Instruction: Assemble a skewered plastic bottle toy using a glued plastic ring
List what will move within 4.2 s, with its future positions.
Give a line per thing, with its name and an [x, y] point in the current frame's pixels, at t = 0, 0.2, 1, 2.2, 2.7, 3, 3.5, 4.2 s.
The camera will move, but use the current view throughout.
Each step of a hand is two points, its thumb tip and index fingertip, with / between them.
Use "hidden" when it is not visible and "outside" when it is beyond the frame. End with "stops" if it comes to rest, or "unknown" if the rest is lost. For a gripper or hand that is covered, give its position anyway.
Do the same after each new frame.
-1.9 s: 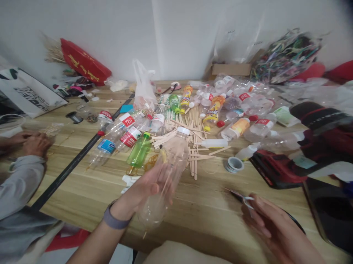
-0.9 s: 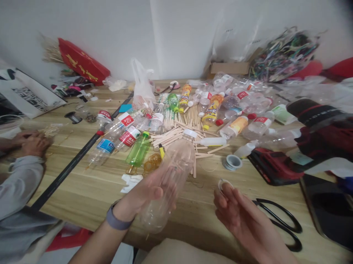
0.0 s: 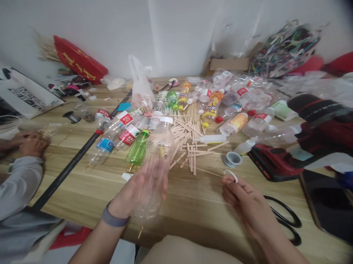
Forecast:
clear plastic bottle with white cap and skewer: [154, 170] [155, 172] [167, 178] [150, 164] [160, 167] [161, 168] [165, 152] [170, 168]
small white plastic ring: [231, 177] [250, 181] [220, 175] [263, 187] [251, 181] [215, 178] [219, 169] [219, 169]
left hand: [147, 179]/[169, 166] [144, 174]/[164, 163] [162, 185]/[176, 169] [147, 166]/[159, 157] [154, 169]/[169, 159] [156, 170]/[171, 160] [168, 159]/[171, 147] [167, 170]/[170, 152]
right hand: [221, 178]/[224, 186] [245, 179]/[251, 192] [215, 178]/[212, 185] [258, 186]/[272, 203] [247, 181]/[250, 193] [211, 180]/[207, 185] [206, 193]/[203, 184] [200, 202]/[201, 201]

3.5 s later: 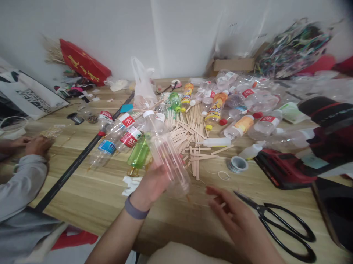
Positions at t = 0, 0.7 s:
clear plastic bottle with white cap and skewer: [167, 156] [172, 173]
left hand: [170, 165]/[173, 151] [169, 176]/[172, 156]
right hand: [210, 200]/[206, 190] [203, 209]/[204, 208]

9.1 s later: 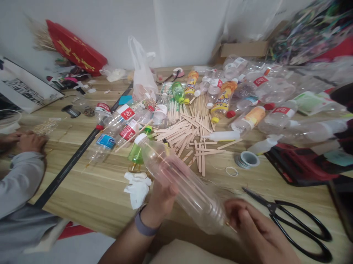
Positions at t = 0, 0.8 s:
right hand: [233, 206]/[222, 206] [204, 177]/[201, 187]

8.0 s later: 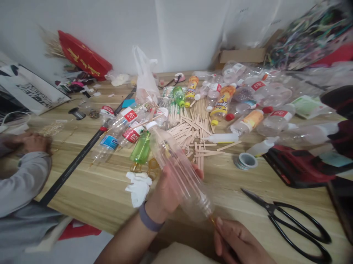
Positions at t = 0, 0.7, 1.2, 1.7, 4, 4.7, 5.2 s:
clear plastic bottle with white cap and skewer: [178, 172] [185, 170] [172, 175] [167, 175] [155, 201] [165, 205] [134, 196]
small white plastic ring: hidden [220, 170] [298, 197] [264, 184] [247, 203] [221, 197] hidden
left hand: [166, 166]/[184, 153] [182, 152]/[199, 167] [167, 156]/[186, 168] [164, 158]/[182, 169] [145, 193]/[172, 181] [154, 201]/[182, 185] [116, 187]/[151, 174]
right hand: [215, 218]/[213, 258] [227, 165]/[222, 176] [301, 190]/[311, 213] [270, 174]/[273, 197] [253, 192]/[250, 212] [226, 190]/[226, 213] unknown

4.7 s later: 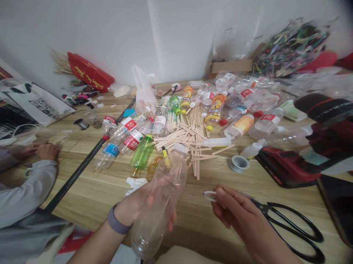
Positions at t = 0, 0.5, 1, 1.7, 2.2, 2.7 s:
clear plastic bottle with white cap and skewer: [160, 203] [132, 197] [150, 199] [160, 203] [159, 206] [158, 209]
small white plastic ring: [211, 196] hidden hidden [207, 195] [231, 204] [239, 209]
left hand: [150, 200]/[176, 186] [117, 189]/[148, 177] [137, 202]/[165, 185] [152, 204]/[175, 189] [147, 214]/[174, 190] [152, 213]/[174, 194]

